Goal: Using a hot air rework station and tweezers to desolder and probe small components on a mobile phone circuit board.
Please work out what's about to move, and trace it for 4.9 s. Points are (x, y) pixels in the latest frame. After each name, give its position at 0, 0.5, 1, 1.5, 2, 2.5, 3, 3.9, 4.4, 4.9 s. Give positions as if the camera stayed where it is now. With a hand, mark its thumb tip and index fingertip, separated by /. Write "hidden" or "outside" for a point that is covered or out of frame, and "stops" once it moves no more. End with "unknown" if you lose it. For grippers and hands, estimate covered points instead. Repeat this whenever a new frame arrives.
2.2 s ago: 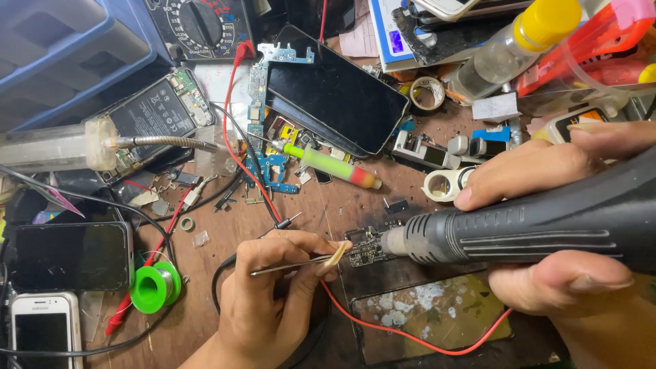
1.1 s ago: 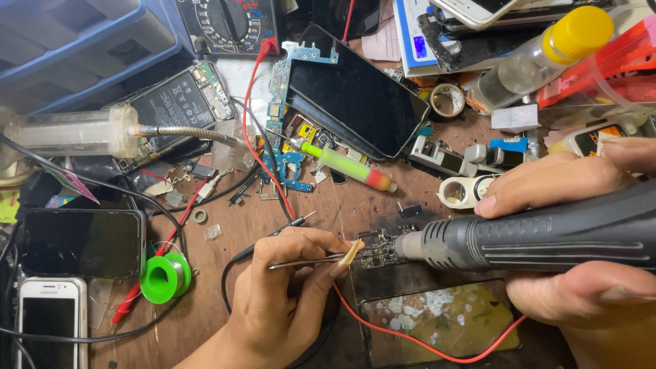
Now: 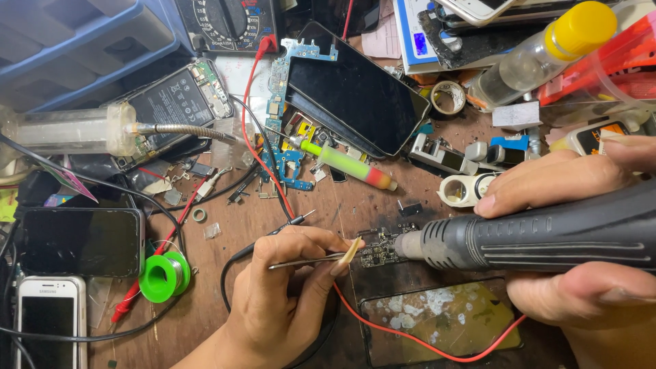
black hot air gun: (543, 233) (549, 230) (545, 235) (541, 239) (540, 241) (557, 241) (551, 239) stops
metal tweezers with rubber band: (322, 259) (320, 262) (325, 273) (325, 263) (325, 265) (328, 266) (325, 264) (326, 267) stops
left hand: (334, 265)/(313, 255) (342, 267)/(313, 261) (340, 279)/(329, 255) (338, 272)/(322, 252) (339, 271)/(322, 254) (342, 273)/(325, 257) (334, 271)/(327, 246) (334, 272)/(326, 254) (334, 269)/(330, 251) (336, 272)/(332, 254)
right hand: (626, 296)/(507, 208) (634, 295)/(514, 202) (629, 277)/(501, 211) (607, 277)/(501, 220) (608, 281)/(500, 209) (612, 287)/(490, 207) (605, 287)/(491, 218) (612, 293)/(497, 208) (609, 286)/(498, 209) (627, 299)/(500, 202)

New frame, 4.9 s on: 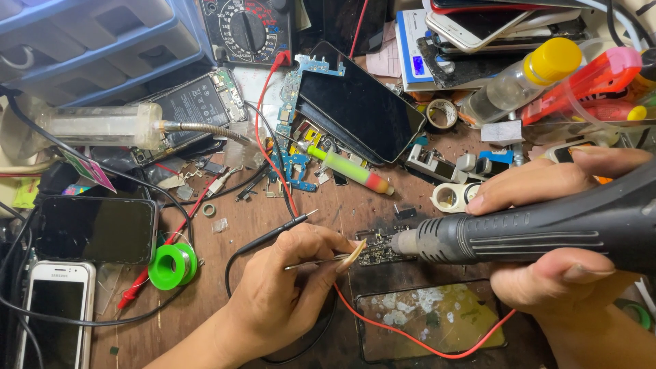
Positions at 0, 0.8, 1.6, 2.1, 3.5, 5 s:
black hot air gun: (525, 230) (525, 231) (524, 231) (523, 231) (523, 231) (581, 217)
metal tweezers with rubber band: (329, 260) (330, 261) (330, 261) (331, 262) (333, 264) (323, 224)
left hand: (335, 264)/(333, 246) (335, 264)/(332, 249) (334, 265)/(335, 247) (338, 267)/(334, 253) (338, 267)/(341, 253) (324, 232)/(320, 213)
right hand: (576, 268)/(484, 203) (577, 270)/(485, 199) (578, 272)/(484, 201) (575, 268)/(484, 201) (575, 271)/(486, 204) outside/(542, 191)

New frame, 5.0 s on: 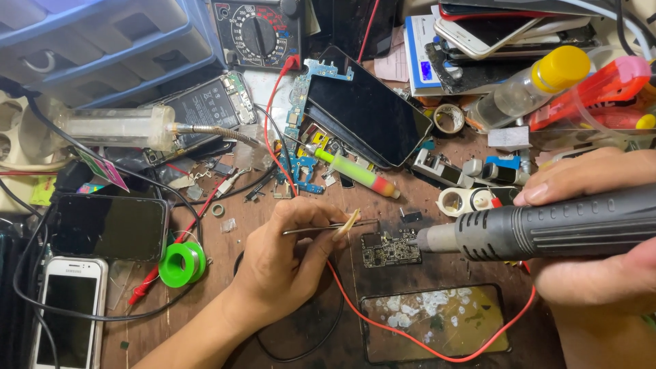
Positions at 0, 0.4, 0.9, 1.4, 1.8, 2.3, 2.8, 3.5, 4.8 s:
black hot air gun: (584, 224) (577, 225) (554, 232) (539, 231) (534, 233) stops
metal tweezers with rubber band: (329, 227) (329, 227) (338, 265) stops
left hand: (329, 234)/(326, 215) (334, 234)/(323, 220) (343, 272)/(337, 260) (338, 265)/(330, 252) (340, 266)/(336, 253) (340, 268)/(336, 255) (342, 267)/(342, 255) (342, 268)/(340, 262) (340, 266)/(338, 262)
right hand: outside/(546, 197) outside/(544, 199) (633, 267)/(520, 209) (594, 261)/(495, 208) (591, 272)/(495, 204) (588, 273)/(497, 205) (587, 275)/(495, 206) (589, 273)/(494, 206) (592, 277)/(498, 209)

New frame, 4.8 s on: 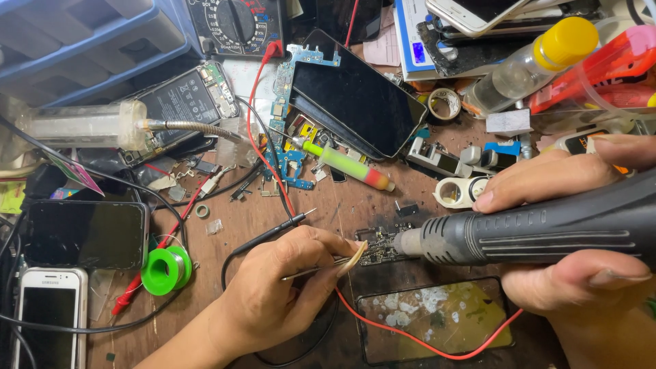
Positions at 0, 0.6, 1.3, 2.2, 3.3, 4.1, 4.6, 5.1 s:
black hot air gun: (541, 228) (547, 227) (582, 212) (572, 217) (548, 227) stops
metal tweezers with rubber band: (328, 264) (327, 267) (314, 224) (314, 224) (327, 265) stops
left hand: (334, 268)/(331, 264) (335, 268)/(339, 266) (317, 232)/(304, 224) (323, 232)/(304, 224) (337, 270)/(338, 258) (341, 266)/(330, 271) stops
right hand: (615, 280)/(501, 201) (621, 280)/(502, 201) outside/(543, 190) outside/(533, 190) (623, 277)/(504, 201) (624, 281)/(508, 200) (624, 274)/(512, 200) (618, 276)/(506, 201)

